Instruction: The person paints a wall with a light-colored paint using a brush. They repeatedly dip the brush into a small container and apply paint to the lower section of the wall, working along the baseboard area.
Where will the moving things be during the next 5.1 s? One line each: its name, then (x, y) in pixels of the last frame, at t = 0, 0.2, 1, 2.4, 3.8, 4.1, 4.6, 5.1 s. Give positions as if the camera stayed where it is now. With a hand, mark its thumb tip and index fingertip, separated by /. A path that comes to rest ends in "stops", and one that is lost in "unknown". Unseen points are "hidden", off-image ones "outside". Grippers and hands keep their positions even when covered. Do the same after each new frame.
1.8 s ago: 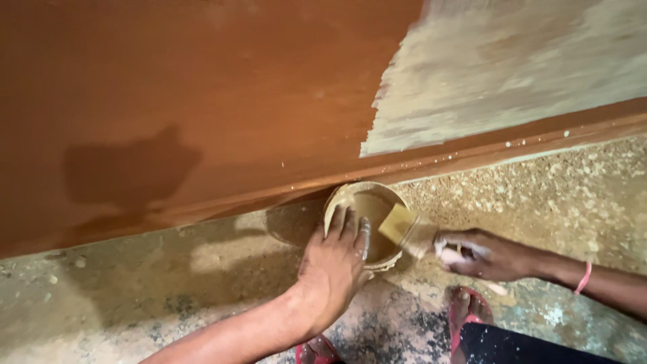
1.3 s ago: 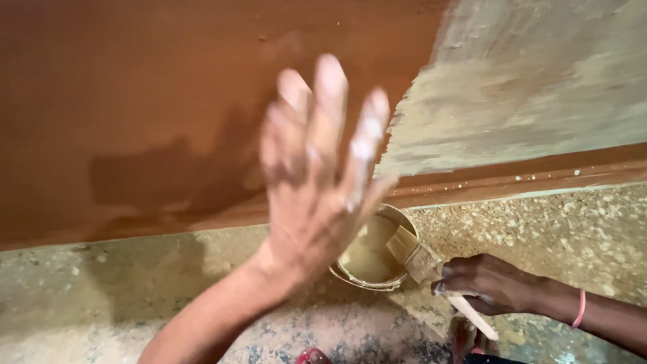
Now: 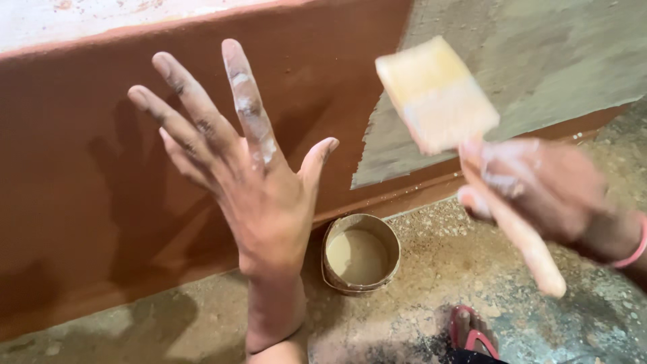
paintbrush with pale wooden handle: (468, 152) (455, 108) (446, 103) (453, 160) (475, 132) (435, 185) (446, 146) (538, 66)
left hand: (333, 144)/(231, 56) (327, 143)/(241, 57) (319, 149)/(258, 67) (325, 154)/(268, 77) (320, 155)/(263, 78) (321, 153)/(265, 73) (322, 151)/(267, 69) (320, 149)/(268, 74)
right hand: (459, 195)/(472, 154) (447, 159)/(461, 107) (435, 140)/(451, 103) (465, 151)/(453, 154) (475, 174)/(475, 163) (447, 205)/(444, 189) (464, 140)/(456, 139) (482, 135)/(500, 104)

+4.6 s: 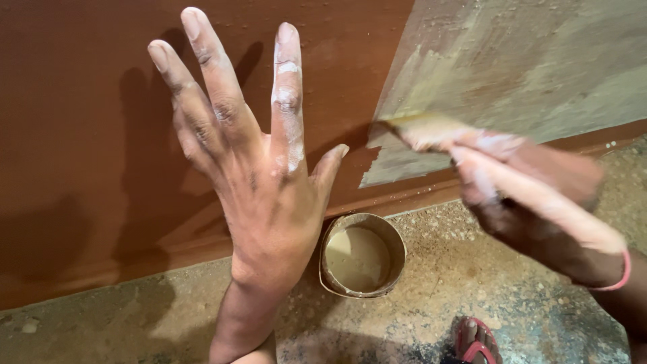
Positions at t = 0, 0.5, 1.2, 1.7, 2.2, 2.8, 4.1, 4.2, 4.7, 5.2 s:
paintbrush with pale wooden handle: (470, 154) (598, 75) (437, 200) (447, 175) (578, 90) (478, 172) (485, 127) (477, 155) (488, 120) (431, 185)
right hand: (490, 149)/(484, 148) (518, 147)/(544, 115) (435, 220)/(434, 208) (450, 191)/(455, 184) (567, 126)/(582, 99) (471, 206)/(479, 191) (465, 174)/(494, 137) (470, 192)/(499, 156) (469, 168)/(499, 130) (428, 216)/(439, 183)

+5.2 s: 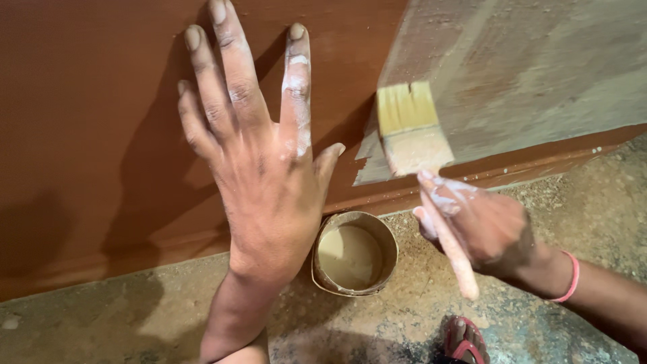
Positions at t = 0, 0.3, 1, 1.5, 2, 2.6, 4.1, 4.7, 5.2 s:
paintbrush with pale wooden handle: (427, 182) (432, 202) (421, 188) (490, 122) (600, 66) (437, 195) (574, 90) (501, 104) (489, 97)
left hand: (346, 146)/(299, 34) (341, 146)/(295, 31) (343, 145)/(296, 33) (339, 149)/(297, 38) (333, 145)/(298, 38) (346, 144)/(299, 33) (332, 145)/(297, 38) stops
right hand: (422, 213)/(434, 181) (430, 229)/(437, 205) (416, 207)/(421, 197) (490, 162)/(501, 145) (518, 137)/(548, 118) (436, 224)/(446, 211) (507, 206)/(518, 192) (504, 218)/(521, 195) (475, 156)/(505, 124)

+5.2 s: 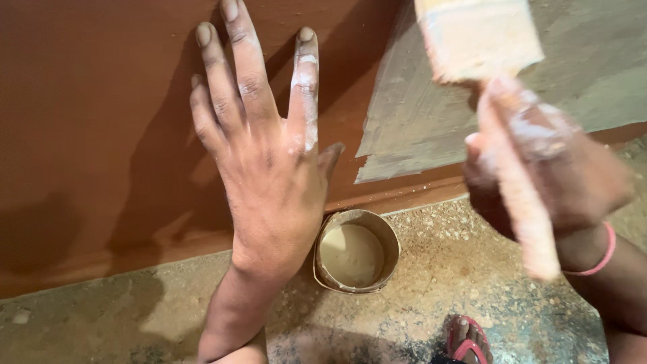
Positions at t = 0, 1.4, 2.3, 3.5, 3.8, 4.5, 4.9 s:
paintbrush with pale wooden handle: (492, 93) (399, 221) (472, 161) (408, 199) (514, 120) (447, 176) (438, 135)
left hand: (338, 145)/(309, 38) (338, 141)/(302, 37) (332, 136)/(301, 35) (244, 136)/(306, 61) (261, 143)/(314, 66) (296, 120)/(304, 34) (251, 121)/(295, 42)
right hand: (479, 152)/(508, 120) (411, 240)/(405, 222) (461, 197)/(462, 203) (414, 226)/(417, 206) (412, 190)/(421, 165) (448, 215)/(467, 192) (433, 179)/(451, 148)

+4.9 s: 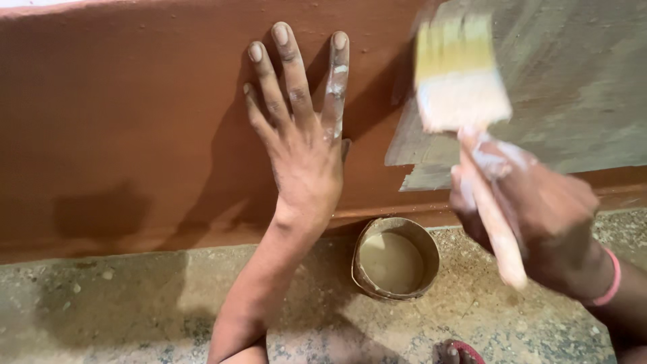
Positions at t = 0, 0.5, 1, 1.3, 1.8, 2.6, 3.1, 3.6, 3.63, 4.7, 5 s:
paintbrush with pale wooden handle: (470, 140) (479, 127) (479, 147) (516, 104) (435, 171) (523, 122) (455, 156) (421, 219) (421, 216) (462, 207) (463, 190)
left hand: (294, 120)/(330, 52) (295, 112)/(325, 46) (303, 115)/(320, 46) (296, 117)/(318, 46) (292, 116)/(316, 43) (293, 121)/(318, 47) (297, 117)/(323, 35) (313, 117)/(322, 53) (308, 117)/(322, 53) (291, 121)/(324, 51) (292, 119)/(322, 35)
right hand: (461, 184)/(483, 154) (469, 174)/(493, 140) (466, 191)/(485, 159) (477, 161)/(504, 122) (430, 220)/(440, 186) (467, 193)/(479, 160) (445, 191)/(460, 165) (430, 233)/(420, 213) (431, 231)/(421, 210) (465, 238)/(468, 217) (461, 211)/(468, 194)

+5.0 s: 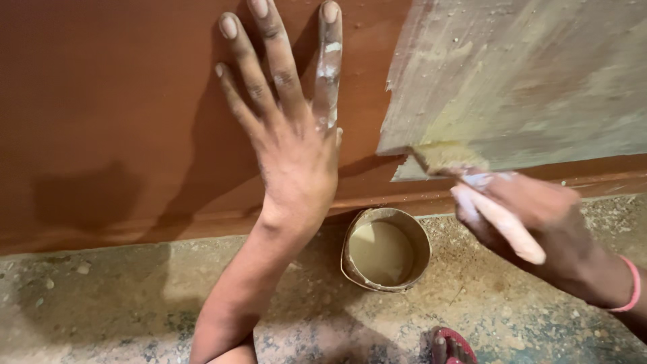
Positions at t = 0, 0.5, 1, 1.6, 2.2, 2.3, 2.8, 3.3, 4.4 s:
paintbrush with pale wooden handle: (465, 187) outside (534, 110) (480, 106) (491, 101) (472, 144) (481, 123) (487, 162) (464, 172)
left hand: (289, 110)/(323, 19) (315, 115)/(320, 33) (301, 117)/(319, 31) (307, 109)/(322, 24) (305, 102)/(326, 14) (290, 104)/(326, 17) (287, 114)/(326, 25) (286, 111)/(322, 28) (305, 108)/(323, 34)
right hand: (463, 209)/(470, 191) (513, 175)/(517, 141) (492, 194)/(500, 136) (466, 161)/(447, 145) (466, 172)/(468, 137) (458, 196)/(458, 161) (461, 180)/(466, 152) (475, 191)/(470, 164) (458, 201)/(457, 183)

